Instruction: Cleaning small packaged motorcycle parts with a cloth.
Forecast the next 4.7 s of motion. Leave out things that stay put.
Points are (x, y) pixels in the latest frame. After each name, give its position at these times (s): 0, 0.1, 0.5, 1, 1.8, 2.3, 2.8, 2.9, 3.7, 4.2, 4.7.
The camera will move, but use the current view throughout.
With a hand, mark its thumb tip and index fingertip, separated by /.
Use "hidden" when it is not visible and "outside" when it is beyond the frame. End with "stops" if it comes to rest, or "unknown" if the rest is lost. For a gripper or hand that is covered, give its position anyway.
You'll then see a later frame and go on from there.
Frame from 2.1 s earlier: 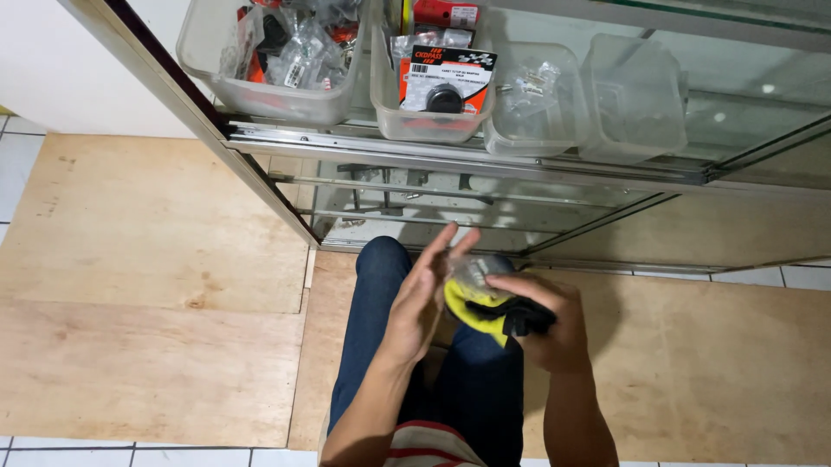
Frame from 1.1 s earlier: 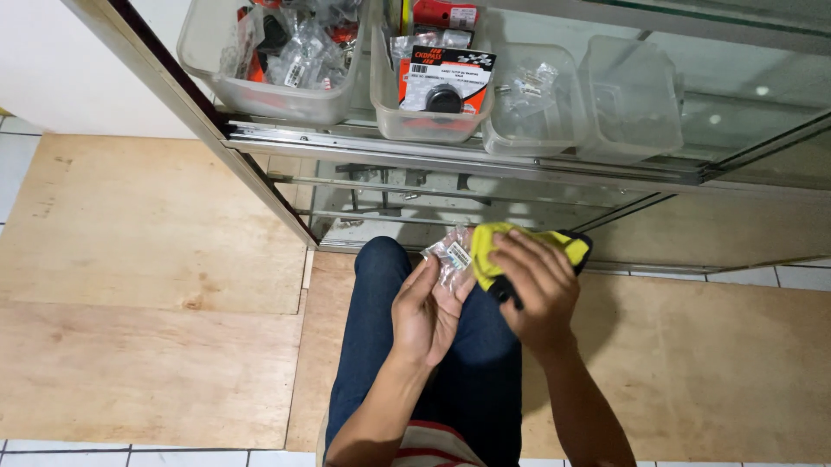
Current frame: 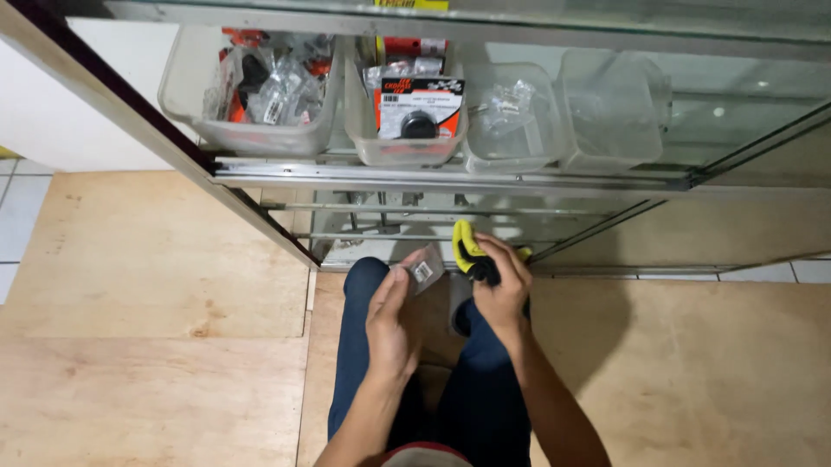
yellow and black cloth: (474, 254) (460, 255) (460, 272) (454, 262) (451, 262) (452, 265) (450, 269) (450, 268) (454, 269) (452, 269) (488, 261)
small clear parts packet with label: (423, 269) (428, 260) (507, 221) (516, 98) (500, 104) (490, 108) stops
small clear parts packet with label: (277, 101) (277, 101) (277, 101) (277, 101) (277, 101) (277, 101) (267, 93) (265, 91) (248, 76) (291, 153) (410, 249)
left hand: (400, 271)/(421, 253) (414, 264)/(432, 252) (495, 217)/(489, 211) (506, 117)/(513, 93) (483, 101)/(478, 102) (500, 180)/(503, 160) (251, 85)/(247, 85) (246, 78)/(235, 79) (213, 51)/(218, 52) (287, 164)/(278, 140) (392, 246)/(413, 228)
right hand: (482, 262)/(480, 239) (472, 264)/(471, 244) (454, 270)/(463, 260) (459, 271)/(460, 253) (455, 269)/(456, 252) (452, 270)/(455, 252) (454, 269)/(452, 255) (455, 268)/(453, 254) (460, 270)/(457, 256) (457, 271)/(455, 256) (489, 270)/(497, 252)

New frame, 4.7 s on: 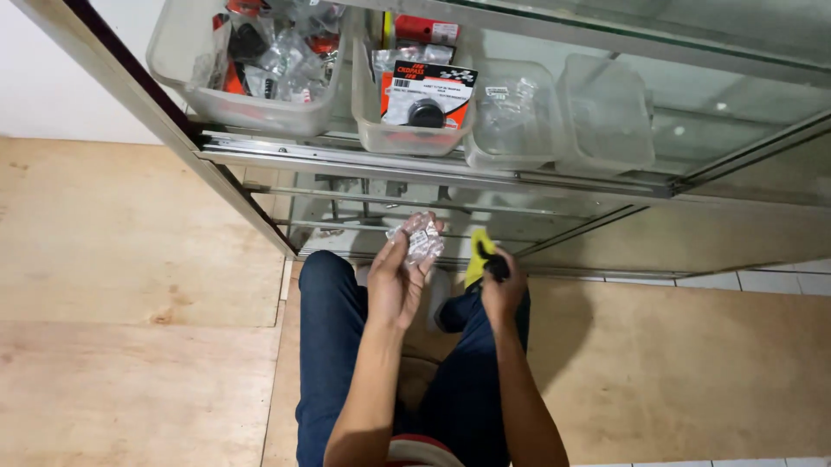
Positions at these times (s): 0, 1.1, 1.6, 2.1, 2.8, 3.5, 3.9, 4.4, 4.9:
yellow and black cloth: (484, 259) (511, 270) (546, 265) (515, 275) (520, 271) (524, 265) (534, 246) (548, 231) (523, 261)
small clear parts packet with label: (418, 239) hidden (473, 278) (466, 278) (457, 279) (458, 278) (457, 234) (462, 274) (449, 272)
left hand: (401, 234)/(423, 218) (452, 261)/(479, 256) (451, 261)/(483, 258) (448, 270)/(474, 268) (442, 269)/(473, 253) (443, 271)/(470, 250) (437, 242)/(459, 209) (436, 272)/(464, 239) (440, 276)/(470, 242)
right hand: (485, 268)/(494, 250) (490, 307)/(477, 290) (520, 284)/(526, 260) (486, 314)/(473, 305) (494, 292)/(479, 278) (496, 295)/(480, 278) (515, 295)/(514, 245) (523, 257)/(516, 226) (491, 307)/(476, 292)

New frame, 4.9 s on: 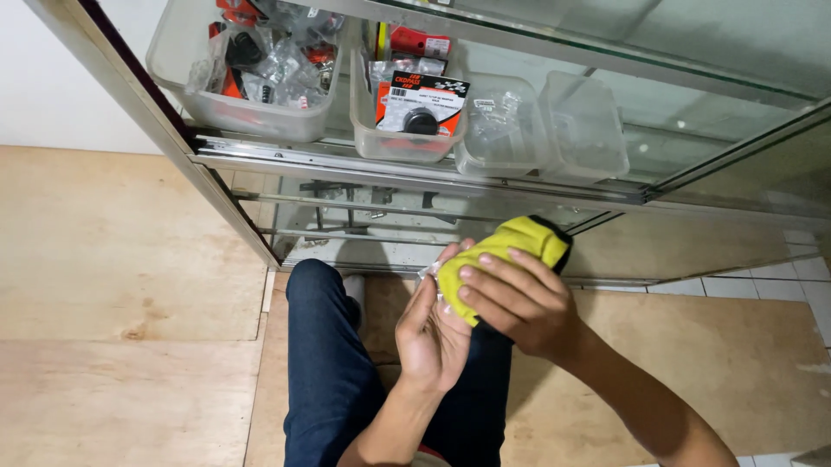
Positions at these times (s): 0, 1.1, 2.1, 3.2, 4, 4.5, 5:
yellow and black cloth: (506, 259) (531, 238) (489, 269) (513, 251) (474, 277) (505, 241) (514, 231)
small clear parts packet with label: (435, 275) (448, 271) (439, 261) (433, 272) (427, 259) (435, 271) (443, 276)
left hand: (427, 279)/(454, 246) (430, 275)/(446, 240) (424, 277)/(451, 245) (413, 272)/(437, 242) (410, 272)/(433, 238) (410, 271)/(436, 239) (415, 274)/(443, 245)
right hand: (478, 306)/(464, 292) (531, 264)/(514, 227) (464, 318)/(450, 310) (496, 284)/(495, 246) (467, 315)/(447, 295) (490, 274)/(483, 234) (495, 262)/(484, 240)

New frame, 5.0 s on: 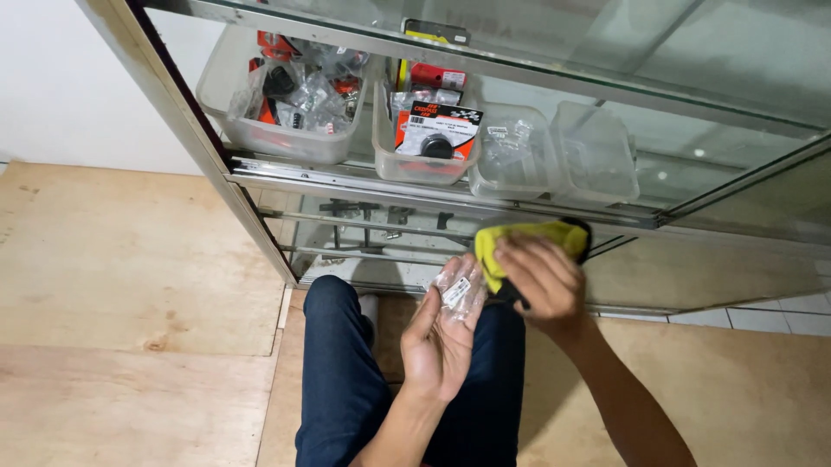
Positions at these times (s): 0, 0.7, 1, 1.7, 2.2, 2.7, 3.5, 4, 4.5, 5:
yellow and black cloth: (526, 249) (523, 256) (482, 280) (491, 272) (480, 276) (488, 264) (509, 250) (475, 285) (507, 268) (527, 304)
small clear parts packet with label: (457, 291) (449, 292) (430, 279) (433, 281) (426, 278) (430, 281) (444, 285) (439, 268) (446, 281) (453, 293)
left hand: (431, 288)/(458, 261) (422, 290)/(446, 260) (432, 293)/(451, 259) (423, 292)/(450, 261) (421, 285)/(446, 257) (421, 282)/(444, 255) (421, 281)/(447, 253) (423, 278)/(453, 249) (438, 280)/(463, 279) (441, 283)/(471, 278)
right hand: (507, 278)/(497, 257) (517, 275)/(505, 244) (461, 321)/(446, 307) (475, 317)/(458, 304) (468, 318)/(452, 298) (476, 305)/(469, 273) (495, 283)/(478, 255) (453, 331)/(436, 318) (482, 303)/(469, 287) (497, 357)/(485, 335)

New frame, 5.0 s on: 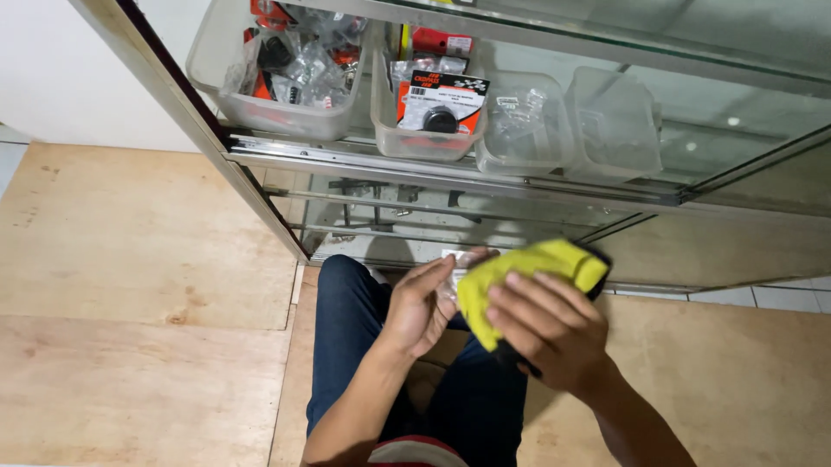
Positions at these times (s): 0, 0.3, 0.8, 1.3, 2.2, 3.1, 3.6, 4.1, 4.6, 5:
yellow and black cloth: (530, 283) (501, 290) (505, 276) (527, 270) (493, 272) (470, 307) (469, 291) (494, 258) (476, 312) (489, 285)
small clear parts packet with label: (456, 271) (456, 260) (445, 263) (451, 267) hidden (458, 253) (457, 241) (438, 240) (467, 274) (439, 259)
left hand: (443, 261)/(475, 256) (442, 257)/(475, 248) (438, 259)/(470, 248) (427, 255)/(458, 247) (430, 250)/(461, 241) (431, 249)/(461, 226) (431, 236)/(460, 215) (424, 237)/(434, 222) (451, 273)/(454, 249) (426, 242)/(454, 237)
right hand: (497, 337)/(485, 315) (481, 327)/(459, 303) (491, 307)/(471, 286) (518, 324)/(514, 278) (470, 311)/(462, 289) (486, 316)/(476, 294) (478, 314)/(463, 287) (503, 276)/(496, 248) (480, 311)/(475, 273) (493, 297)/(480, 270)

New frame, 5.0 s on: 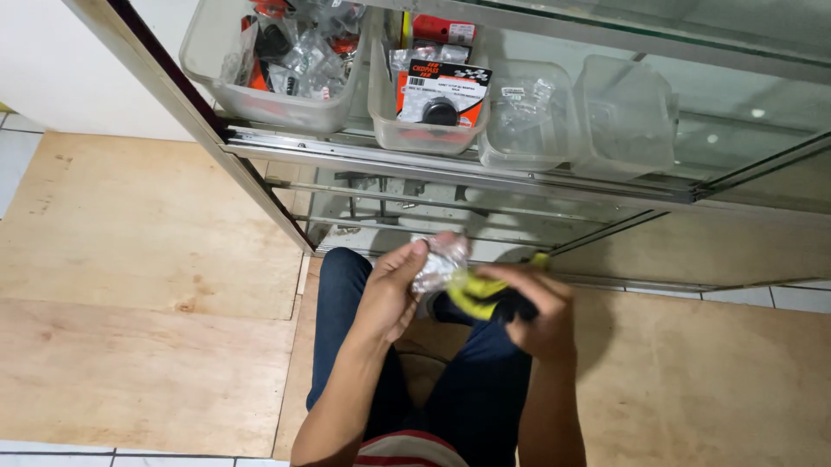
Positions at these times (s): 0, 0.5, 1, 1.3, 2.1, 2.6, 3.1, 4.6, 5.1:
yellow and black cloth: (491, 293) (505, 257) (495, 258) (504, 264) (507, 265) (493, 276) (518, 268) (554, 249) (526, 256)
small clear parts packet with label: (439, 265) (441, 266) (438, 258) (443, 250) (449, 248) (452, 247) (462, 267) (480, 274) (475, 261)
left hand: (426, 247)/(455, 241) (425, 249)/(456, 235) (427, 246)/(459, 229) (422, 248)/(453, 227) (448, 251)/(482, 239) (434, 247)/(467, 234) (449, 244)/(478, 239) (457, 257)/(489, 244) (456, 248)/(485, 240)
right hand: (494, 307)/(481, 277) (484, 273)/(474, 259) (471, 290)/(462, 265) (495, 290)/(502, 250) (475, 299)/(469, 273) (488, 314)/(471, 274) (518, 302)/(496, 257) (545, 258)/(540, 230) (525, 269)/(508, 240)

